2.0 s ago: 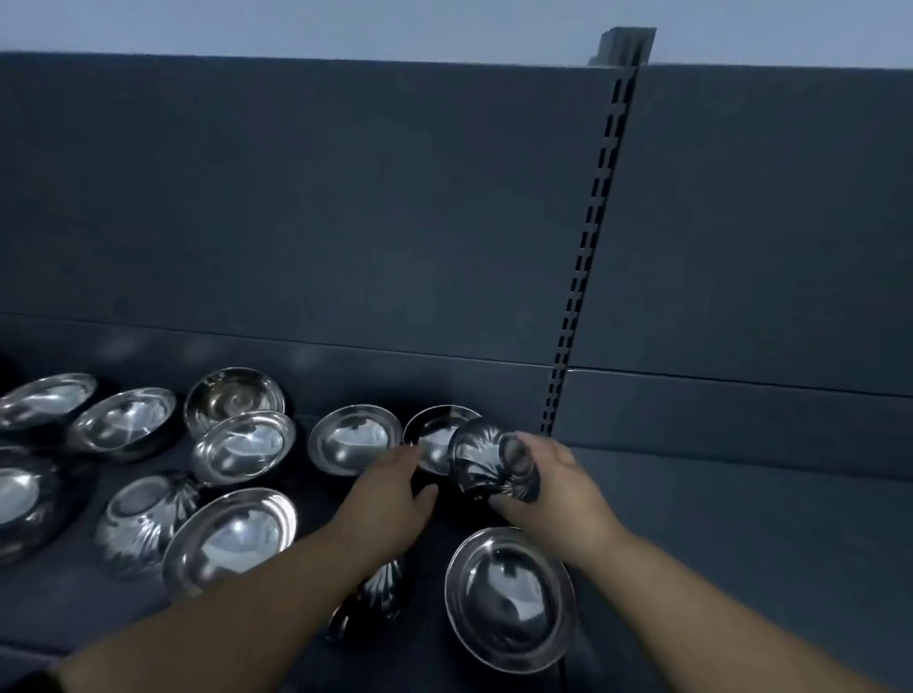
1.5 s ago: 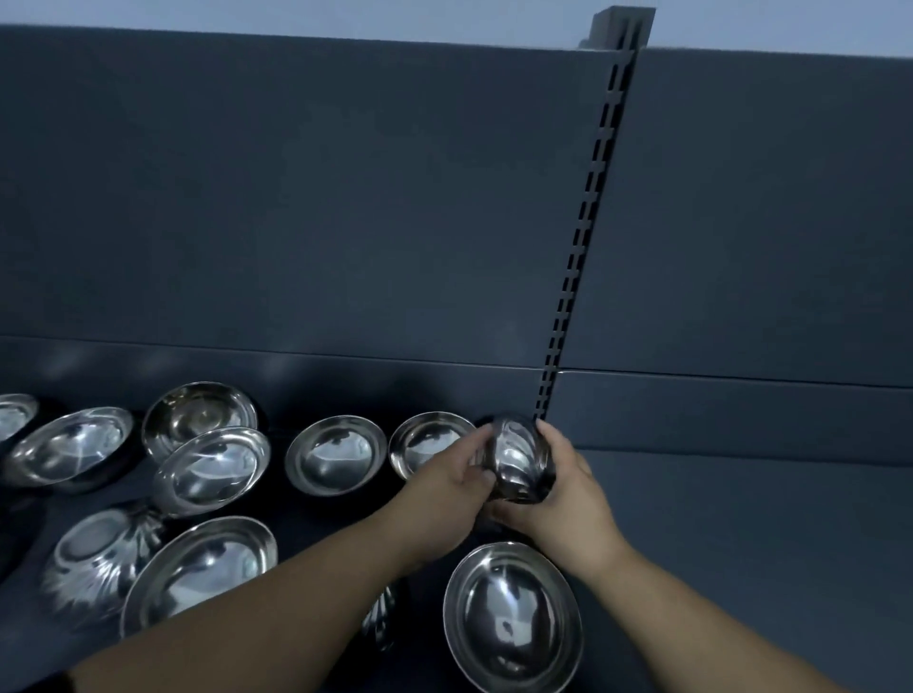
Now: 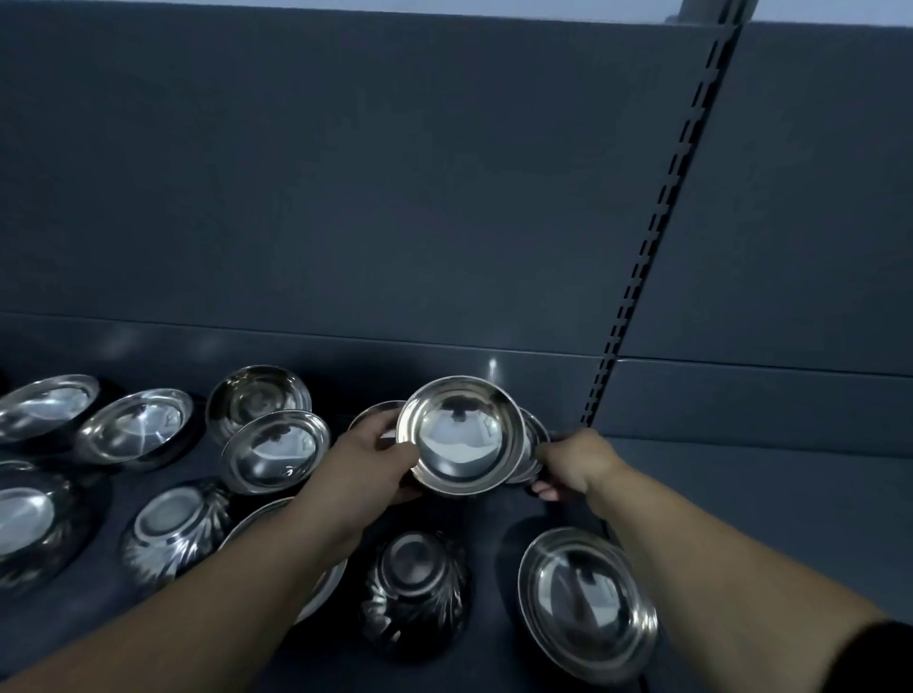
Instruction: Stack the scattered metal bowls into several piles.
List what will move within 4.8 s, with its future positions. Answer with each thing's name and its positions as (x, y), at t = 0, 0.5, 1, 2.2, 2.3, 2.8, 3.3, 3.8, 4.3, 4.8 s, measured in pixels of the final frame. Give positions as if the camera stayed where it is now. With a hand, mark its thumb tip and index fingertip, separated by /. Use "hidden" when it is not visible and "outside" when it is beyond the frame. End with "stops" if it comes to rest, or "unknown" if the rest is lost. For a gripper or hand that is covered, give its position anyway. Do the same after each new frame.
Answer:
steel bowl: (459, 436) (592, 581) (586, 601) (576, 569) (576, 569) (576, 569) (576, 569) (582, 567) (566, 511) (546, 477)
steel bowl: (529, 446) (670, 440) (679, 526) (592, 536) (593, 538) (618, 582) (618, 582) (608, 565) (577, 501) (552, 462)
steel bowl: (586, 604) (586, 604) (586, 604) (586, 604) (586, 604) (586, 604) (586, 604) (581, 587) (564, 526) (541, 492)
steel bowl: (415, 589) (415, 589) (415, 589) (442, 603) (443, 599) (498, 501) (638, 507) (594, 503) (573, 455) (560, 438)
left hand: (421, 450)/(430, 412) (532, 551)/(536, 520) (528, 533)/(525, 547) (453, 651)/(457, 509) (454, 648)/(458, 507) (532, 531)/(496, 401) (515, 464)/(508, 438) (532, 501)/(511, 468) (522, 467)/(507, 443) (491, 545)/(471, 480)
right hand: (539, 456)/(533, 460) (707, 467)/(697, 470) (717, 542)/(699, 535) (635, 526)/(635, 537) (632, 524)/(635, 536) (586, 494)/(588, 431) (651, 434)/(649, 438) (646, 489)/(635, 509) (632, 468)/(614, 446) (558, 577)/(557, 551)

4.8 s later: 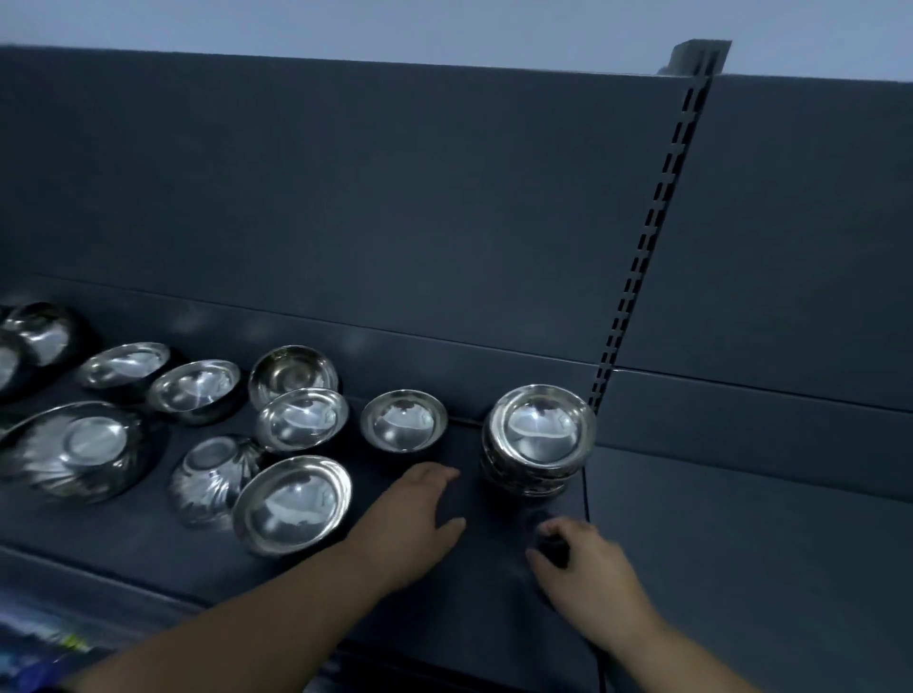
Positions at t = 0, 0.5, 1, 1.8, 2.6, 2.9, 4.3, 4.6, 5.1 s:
steel bowl: (404, 421) (404, 421) (404, 421) (404, 421) (397, 420) (406, 426) (317, 492) (316, 494) (312, 499)
steel bowl: (292, 504) (292, 504) (262, 510) (187, 525) stops
steel bowl: (214, 477) (214, 477) (216, 473) (209, 428) (268, 437) (270, 472) (271, 533) stops
left hand: (467, 515)/(458, 459) (205, 485)/(206, 423) (210, 508)/(217, 424) (190, 480)/(201, 380) (227, 433)/(243, 429) (228, 453)/(241, 458) (250, 434)/(258, 441) (273, 436)/(285, 433) (233, 416)/(253, 420)
right hand: (525, 553)/(530, 533) (317, 498)/(354, 462) (305, 527)/(355, 485) (246, 470)/(240, 400) (390, 428)/(431, 421) (406, 455)/(406, 455) (353, 479)/(339, 492) (336, 483)/(338, 496) (348, 464)/(338, 494)

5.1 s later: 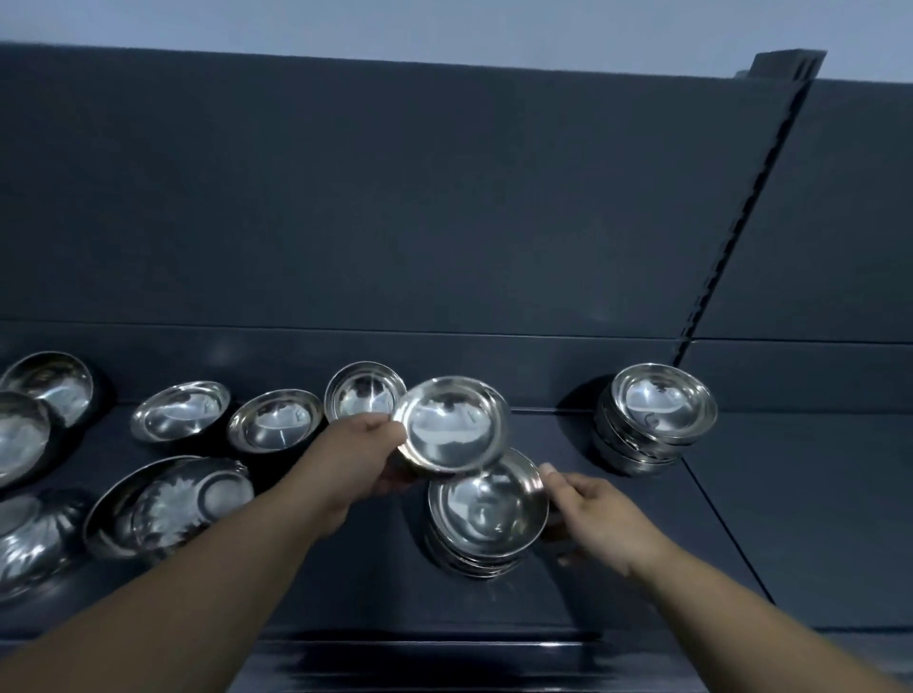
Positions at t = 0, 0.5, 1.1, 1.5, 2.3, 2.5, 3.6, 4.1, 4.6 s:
steel bowl: (489, 506) (479, 525) (530, 484) (541, 438) (547, 427) stops
steel bowl: (451, 424) (479, 489) (531, 447) (540, 405) stops
steel bowl: (471, 564) (477, 567) (532, 518) (544, 467) (545, 459) stops
steel bowl: (476, 547) (477, 547) (529, 502) (541, 454) (546, 444) stops
steel bowl: (193, 506) (193, 506) (193, 506) (193, 506) (193, 506) (193, 506) (172, 514) (248, 444) (211, 441)
steel bowl: (114, 512) (114, 512) (114, 512) (114, 512) (114, 512) (114, 512) (135, 507) (202, 505) (211, 515)
left hand: (403, 438)/(422, 439) (430, 474)/(437, 474) (500, 459)/(508, 449) (520, 418)/(528, 414) (368, 543)/(340, 476) (230, 575)/(210, 507) (122, 570)/(129, 495) (178, 474)/(190, 453) (158, 471)/(180, 454)
right hand: (537, 464)/(525, 495) (539, 490)/(522, 499) (556, 536)/(573, 445) (563, 484)/(587, 407) (446, 543)/(444, 474) (356, 539)/(359, 465) (153, 571)/(189, 452) (212, 483)/(269, 392) (286, 410)/(320, 410)

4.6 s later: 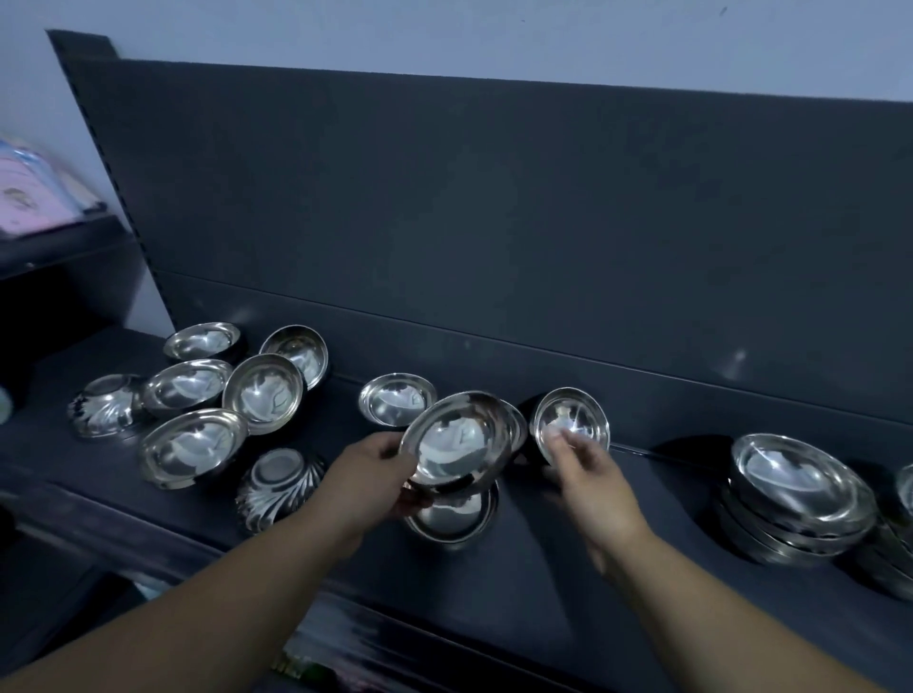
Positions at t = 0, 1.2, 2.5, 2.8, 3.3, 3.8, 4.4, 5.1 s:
steel bowl: (569, 424) (480, 440) (460, 480) (457, 493) (477, 504) (641, 559) (703, 543) hidden
steel bowl: hidden hidden (498, 408) (476, 453) (486, 468) (657, 519) (714, 512) hidden
steel bowl: (459, 443) (443, 494) (452, 518) (450, 517) (467, 525) (637, 582) (694, 565) hidden
steel bowl: (452, 514) (451, 535) (449, 536) (449, 535) (461, 541) (631, 600) (685, 584) hidden
left hand: (415, 461)/(428, 448) (398, 449)/(410, 468) (401, 465)/(415, 463) (401, 444)/(422, 455) (431, 456)/(441, 453) (609, 516)/(593, 494) (608, 609)/(577, 546) (186, 544)/(193, 487)
right hand: (533, 429)/(544, 432) (523, 448)/(521, 463) (533, 406)/(522, 430) (515, 431)/(517, 464) (530, 463)/(512, 476) (715, 533)/(689, 533) outside/(695, 631) (268, 543)/(319, 481)

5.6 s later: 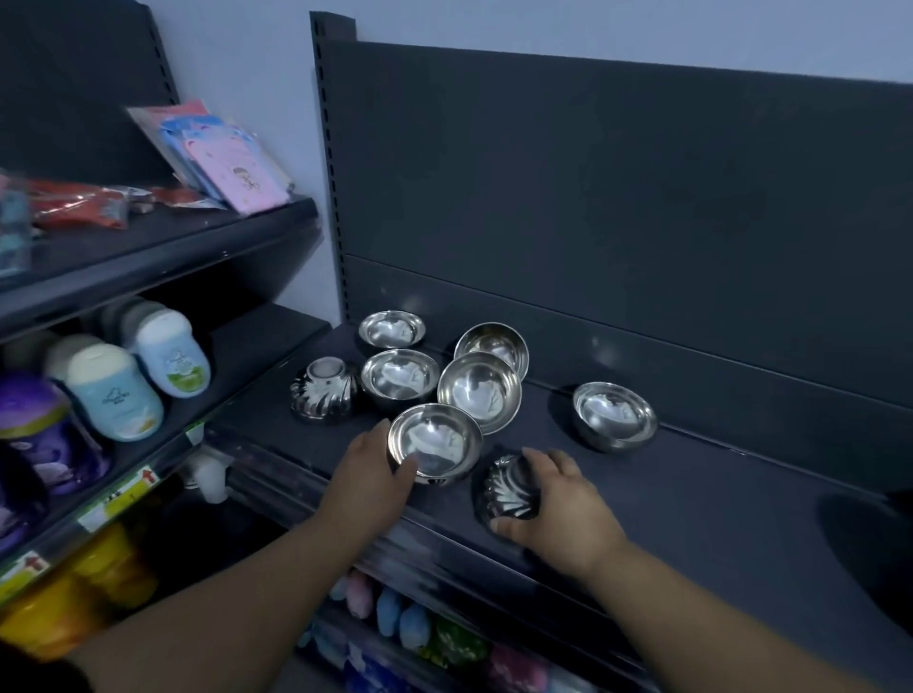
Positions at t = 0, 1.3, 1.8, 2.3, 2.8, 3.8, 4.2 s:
steel bowl: (613, 414) (613, 414) (616, 413) (620, 394) (534, 441) (591, 437) (592, 437)
steel bowl: (509, 490) (590, 453) (528, 422) (514, 454) (503, 480) (590, 473) (589, 471)
steel bowl: (434, 443) (539, 494) (539, 494) (539, 494) (527, 506) (600, 491) (595, 488)
left hand: (417, 454)/(403, 427) (549, 423)/(565, 381) (489, 414)/(488, 420) (483, 439)/(477, 447) (470, 444)/(474, 450) (548, 440)/(546, 432) (470, 432)/(442, 442)
right hand: (492, 524)/(524, 443) (592, 416)/(572, 438) (633, 422)/(626, 444) (645, 427)/(626, 432) (584, 454)/(561, 457) (621, 445)/(620, 439) (629, 441)/(630, 429)

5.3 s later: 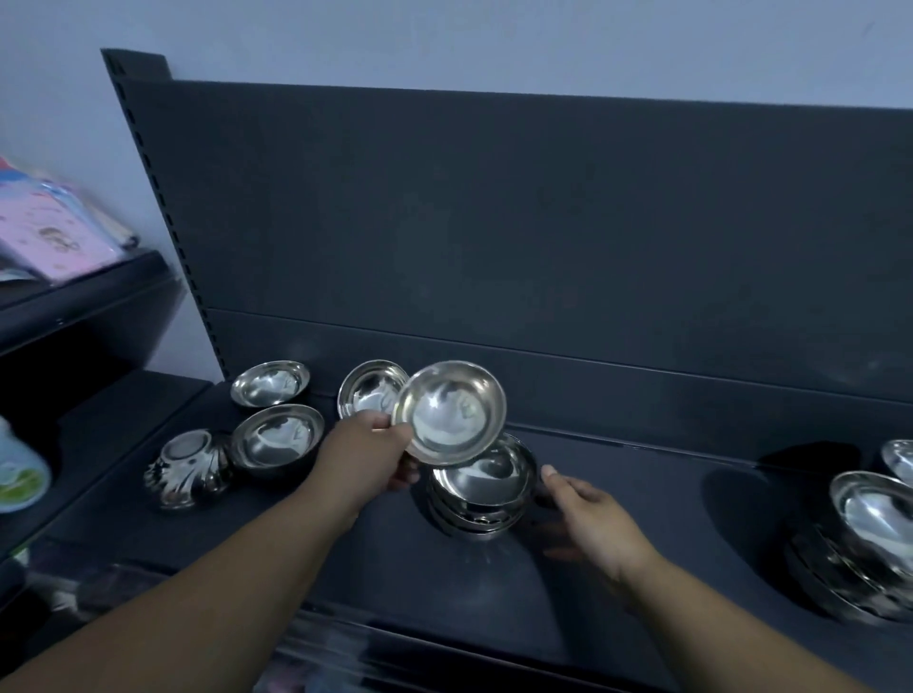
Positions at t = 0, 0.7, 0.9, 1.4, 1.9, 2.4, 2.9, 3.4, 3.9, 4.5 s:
steel bowl: (485, 473) (477, 488) (475, 492) (625, 529) (731, 529) (727, 501) (727, 501) hidden hidden hidden
steel bowl: (478, 509) (471, 509) (468, 512) (616, 552) (725, 551) (715, 521) (715, 521) hidden hidden hidden
steel bowl: (472, 527) (466, 527) (464, 531) (611, 571) (722, 570) (705, 539) (705, 539) hidden hidden hidden
steel bowl: (449, 413) (483, 450) (483, 452) (640, 488) (748, 490) (740, 470) (740, 470) hidden hidden hidden
steel bowl: (277, 439) (277, 439) (277, 439) (277, 439) (277, 439) (277, 439) (277, 439) (277, 439) (281, 436) (286, 463)
steel bowl: (188, 467) (188, 467) (188, 467) (188, 467) (188, 467) (188, 467) (188, 467) (203, 463) (208, 460) (201, 401)
left hand: (404, 431)/(411, 437) (449, 450)/(437, 436) (460, 472)/(441, 436) (620, 520)/(592, 472) (756, 570)/(677, 475) (702, 557)/(647, 468) (466, 534)/(444, 471) (210, 461)/(200, 415) (218, 487)/(188, 421) (211, 420)/(171, 378)
right hand: (544, 466)/(534, 477) (520, 469)/(528, 450) (494, 490)/(524, 449) (641, 532)/(664, 481) (749, 595)/(761, 519) (715, 584)/(730, 536) (540, 556)/(559, 520) (325, 473)/(362, 444) (293, 444)/(322, 419) (302, 454)/(327, 432)

